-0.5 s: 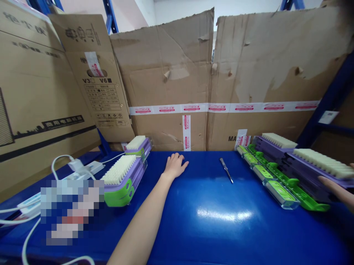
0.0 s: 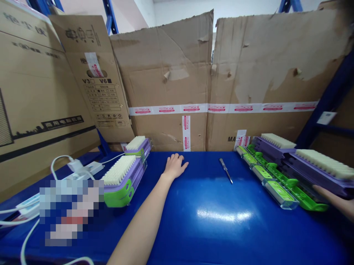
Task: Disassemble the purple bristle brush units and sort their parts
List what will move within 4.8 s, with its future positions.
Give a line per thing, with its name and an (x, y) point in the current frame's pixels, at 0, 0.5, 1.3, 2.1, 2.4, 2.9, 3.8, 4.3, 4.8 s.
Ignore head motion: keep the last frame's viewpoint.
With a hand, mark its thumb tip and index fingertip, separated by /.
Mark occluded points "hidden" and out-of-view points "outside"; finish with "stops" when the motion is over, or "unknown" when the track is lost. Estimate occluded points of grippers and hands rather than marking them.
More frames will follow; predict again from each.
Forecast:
purple brush body with white bristles: (138, 146) (138, 146) (138, 146) (146, 144) (144, 144) (145, 142) (188, 150) (198, 158) (198, 161)
small screwdriver: (225, 169) (225, 169) (206, 170) hidden hidden hidden hidden (239, 165) (239, 165)
green end cap: (134, 154) (134, 154) (134, 154) (138, 153) (140, 153) (142, 148) (184, 157) (189, 166) (188, 168)
left hand: (187, 163)/(184, 161) (188, 162)/(184, 161) (187, 162)/(183, 160) (150, 139)/(138, 134) (148, 147)/(134, 139) (150, 141)/(135, 133) (193, 152)/(182, 143) (197, 166)/(191, 146) (189, 172)/(192, 153)

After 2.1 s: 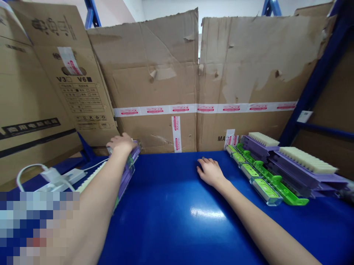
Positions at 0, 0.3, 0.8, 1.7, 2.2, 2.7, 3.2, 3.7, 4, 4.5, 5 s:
purple brush body with white bristles: (133, 148) (131, 147) (131, 145) (178, 152) (188, 159) (188, 163) (185, 160) (190, 155) (190, 157) (189, 160) (186, 155)
green end cap: (125, 158) (126, 157) (128, 153) (173, 160) (178, 168) (177, 171) (174, 163) (167, 154) (165, 158) (158, 157) (158, 157)
clear plastic cover: hidden hidden hidden hidden (201, 159) (201, 162) (200, 161) (206, 156) (206, 158) (204, 161) (211, 159)
left hand: (138, 142)/(124, 137) (136, 150)/(120, 142) (138, 144)/(121, 137) (183, 154)/(172, 145) (187, 169)/(182, 148) (179, 175)/(182, 155) (175, 164)/(178, 153) (170, 153)/(167, 149) (170, 158)/(165, 150) (186, 166)/(188, 154) (182, 163)/(181, 150)
right hand: (199, 167)/(199, 162) (209, 164)/(209, 163) (215, 162)/(217, 161) (210, 161)/(212, 160) (203, 166)/(201, 152) (196, 170)/(200, 151) (196, 162)/(200, 150) (204, 154)/(205, 148) (202, 156)/(206, 148) (198, 160)/(200, 152) (212, 151)/(207, 153)

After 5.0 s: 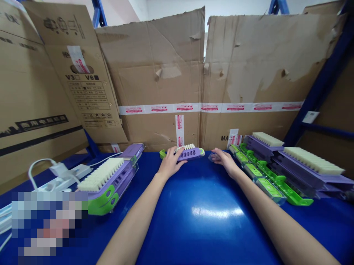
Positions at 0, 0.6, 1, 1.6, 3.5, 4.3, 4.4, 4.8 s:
purple brush body with white bristles: (189, 153) (190, 156) (189, 156) (189, 157) (190, 156) (187, 155) (186, 155) (184, 158)
small screwdriver: (231, 164) (231, 164) (231, 164) hidden hidden (206, 154) stops
small green plug: (202, 152) (203, 157) (202, 157) (202, 158) (201, 156) (197, 153) stops
left hand: (186, 161)/(185, 148) (185, 162)/(187, 151) (187, 163)/(184, 149) (188, 162)/(182, 149) (187, 164)/(188, 151) (191, 161)/(183, 151) (190, 161)/(182, 149) (195, 159)/(186, 150)
right hand: (215, 149)/(211, 152) (208, 156)/(210, 152) (209, 158)/(210, 151) (226, 164)/(226, 160) unknown

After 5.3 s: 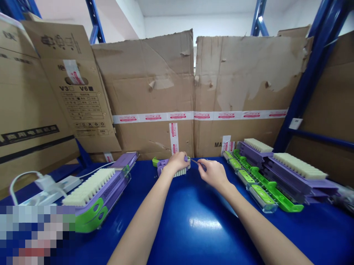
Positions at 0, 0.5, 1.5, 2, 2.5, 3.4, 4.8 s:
small screwdriver: (197, 163) (196, 163) (200, 156) (213, 154) (211, 159) (211, 161) hidden
small green plug: hidden hidden (190, 157) (204, 158) (209, 165) (208, 169) (203, 169)
left hand: (189, 163)/(187, 159) (190, 162)/(187, 159) (193, 160)/(190, 157) (203, 160)/(204, 158) (208, 168)/(212, 163) (207, 169)/(213, 169) (180, 172)/(177, 159)
right hand: (200, 165)/(197, 164) (200, 165)/(197, 164) (204, 162)/(202, 159) (215, 159)/(213, 156) (213, 162)/(210, 161) (212, 164)/(209, 163) (214, 162)/(214, 162)

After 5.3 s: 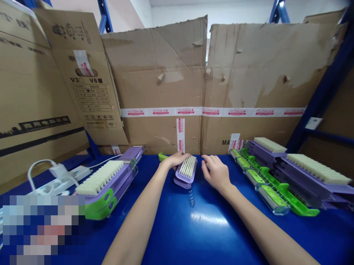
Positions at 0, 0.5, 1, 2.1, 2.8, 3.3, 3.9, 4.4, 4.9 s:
purple brush body with white bristles: (186, 170) (183, 165) hidden (193, 165) stops
metal coil spring: (191, 197) (194, 176) (211, 154) (203, 161) (201, 161) (206, 156) (210, 151) (210, 172) (208, 175)
small green slotted plate: hidden hidden (207, 148) (196, 155) (192, 159) (182, 159) (174, 168) stops
left hand: (191, 155)/(189, 157) (179, 149)/(170, 151) unknown
right hand: (203, 162)/(201, 157) (199, 179)/(191, 163) (216, 160)/(210, 155) (203, 158)/(197, 164) (201, 158)/(195, 160) (199, 164)/(199, 154) (210, 159)/(213, 149) (209, 160)/(214, 149) (209, 162)/(214, 149)

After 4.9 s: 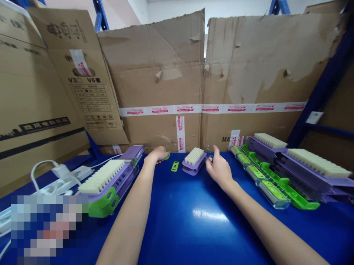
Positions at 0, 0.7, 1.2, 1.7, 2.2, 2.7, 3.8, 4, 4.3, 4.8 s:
green end cap: (166, 157) (166, 158) (167, 158) (162, 152) (162, 152) (162, 152) (168, 157) (169, 158) (169, 159) (175, 155)
metal coil spring: (208, 171) (205, 175) (207, 183) stops
small green slotted plate: (175, 166) (175, 166) (175, 166) (175, 167) (176, 161) (193, 155) (209, 158) stops
left hand: (170, 155)/(166, 157) (169, 157)/(165, 155) (169, 158)/(165, 155) (177, 170)/(172, 165) (174, 166)/(174, 163) (188, 154)/(192, 154) (174, 161)/(169, 152) (170, 163)/(168, 156) (170, 161)/(169, 158) (175, 162)/(173, 160)
right hand: (209, 159)/(214, 146) (209, 156)/(214, 148) (224, 155)/(225, 151) (221, 156)/(222, 153) (218, 155)/(218, 150) (200, 158)/(199, 151) (210, 160)/(213, 164) stops

